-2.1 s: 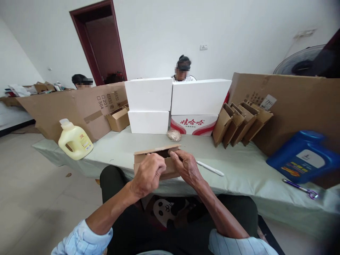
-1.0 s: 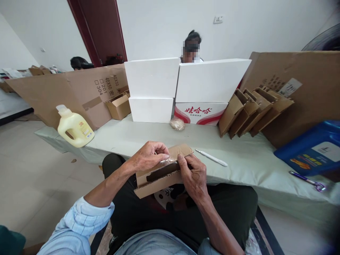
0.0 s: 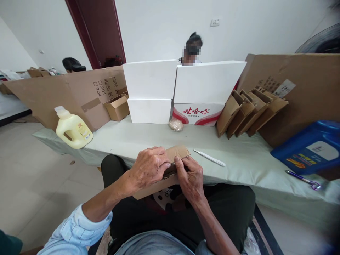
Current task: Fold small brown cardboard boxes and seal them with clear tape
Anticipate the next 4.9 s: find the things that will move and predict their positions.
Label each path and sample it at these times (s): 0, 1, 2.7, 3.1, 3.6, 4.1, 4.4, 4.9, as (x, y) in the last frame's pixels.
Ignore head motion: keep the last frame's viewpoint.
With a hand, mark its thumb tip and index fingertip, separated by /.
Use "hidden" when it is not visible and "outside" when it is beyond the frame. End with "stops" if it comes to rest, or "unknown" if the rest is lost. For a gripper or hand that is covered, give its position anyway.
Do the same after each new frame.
small brown cardboard box: (161, 172) (163, 173) (181, 158) (175, 164) (161, 156) (159, 156) (159, 152) (163, 149)
left hand: (168, 162)/(167, 169) (162, 142)/(156, 147) (179, 129)/(179, 126) (164, 128)/(169, 126) (145, 157)/(154, 147) (142, 169)/(149, 152) (133, 171)/(140, 149) (142, 141)/(129, 132)
right hand: (177, 157)/(181, 173) (182, 161)/(187, 178) (201, 160)/(196, 165) (196, 146)/(201, 162) (180, 146)/(180, 157) (173, 174)/(168, 163) (179, 155)/(180, 145) (181, 149)/(192, 134)

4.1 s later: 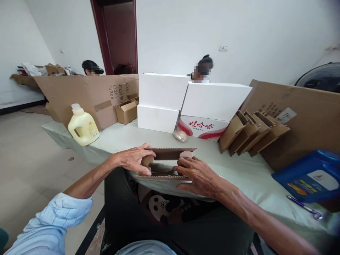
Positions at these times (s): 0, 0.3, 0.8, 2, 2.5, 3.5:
small brown cardboard box: (166, 163) (166, 160) (169, 157) (208, 159) (337, 183) (270, 155)
left hand: (149, 174)/(156, 158) (140, 174)/(148, 154) (150, 146)/(138, 136) (155, 151)/(150, 140) (149, 161)/(148, 157) (148, 162)/(147, 159)
right hand: (177, 183)/(173, 172) (186, 165)/(187, 156) (187, 160)/(198, 147) (221, 191)/(225, 206) (294, 207)/(280, 212) (261, 177)/(256, 180)

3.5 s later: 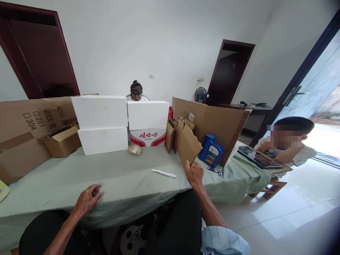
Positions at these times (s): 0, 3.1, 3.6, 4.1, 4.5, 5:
small brown cardboard box: (188, 144) hidden hidden (186, 133) stops
small brown cardboard box: (63, 141) (68, 133) (70, 135) (63, 140) (61, 165) (115, 176)
left hand: (102, 192)/(101, 188) (62, 144)/(51, 135) (62, 142)/(58, 141) (54, 145)/(51, 148) (40, 182)/(35, 187) (87, 196)/(87, 201)

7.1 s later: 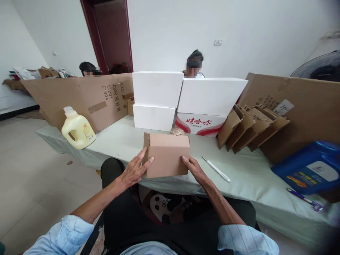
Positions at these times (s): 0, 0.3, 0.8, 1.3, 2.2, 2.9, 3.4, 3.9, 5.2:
small brown cardboard box: (167, 154) (166, 152) (166, 152) (164, 153) (163, 153) (163, 154) (163, 155) (161, 154) (159, 156)
white utility knife: (216, 169) (216, 169) (216, 169) (211, 164) (176, 157) (174, 157) (173, 154) (201, 144) (207, 171)
left hand: (143, 168)/(153, 158) (149, 162)/(146, 141) (151, 161)/(146, 138) (148, 167)/(144, 147) (149, 170)/(146, 155) (150, 171)/(146, 155) (150, 171)/(147, 156) (146, 171)/(143, 153) (146, 146)/(147, 143)
right hand: (183, 156)/(177, 155) (188, 159)/(181, 151) (181, 146)/(181, 153) (210, 165)/(213, 167) (180, 159)/(176, 159) (180, 159)/(178, 160) (178, 153)/(182, 159) (204, 147)/(205, 154) (161, 154)/(161, 154)

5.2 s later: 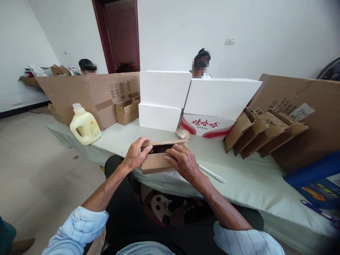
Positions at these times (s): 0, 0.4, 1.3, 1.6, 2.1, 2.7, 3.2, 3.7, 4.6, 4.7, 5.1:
small brown cardboard box: (164, 157) (164, 155) (163, 155) (164, 155) (162, 153) (163, 156) (168, 155) (166, 153) (166, 153) (165, 153) (208, 149)
left hand: (151, 146)/(151, 143) (160, 156)/(158, 153) (157, 151)/(157, 146) (160, 154)/(156, 159) (150, 140)/(154, 140) (148, 158)/(149, 148) (143, 165)/(143, 142) (150, 149)/(135, 135) (151, 151)/(140, 136) (151, 150)/(141, 139) (147, 150)/(144, 145)
right hand: (165, 155)/(165, 155) (164, 152)/(164, 155) (177, 156)/(180, 159) (177, 155)/(180, 158) (178, 160)/(177, 163) (177, 164)/(176, 157) (188, 159)/(192, 148) (184, 160)/(189, 150) (184, 172)/(193, 178) (184, 172)/(193, 179) (214, 176)/(220, 190)

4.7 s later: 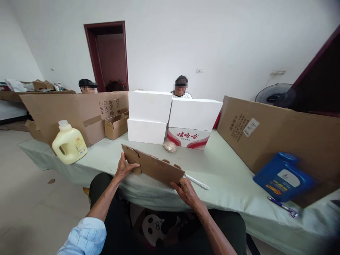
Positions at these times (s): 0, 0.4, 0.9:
small brown cardboard box: (153, 165) (189, 158) (242, 168)
left hand: (140, 163)/(129, 152) (136, 164)/(132, 158) (134, 173)/(134, 176)
right hand: (171, 182)/(180, 188) (197, 182)/(203, 195) (239, 191)/(241, 203)

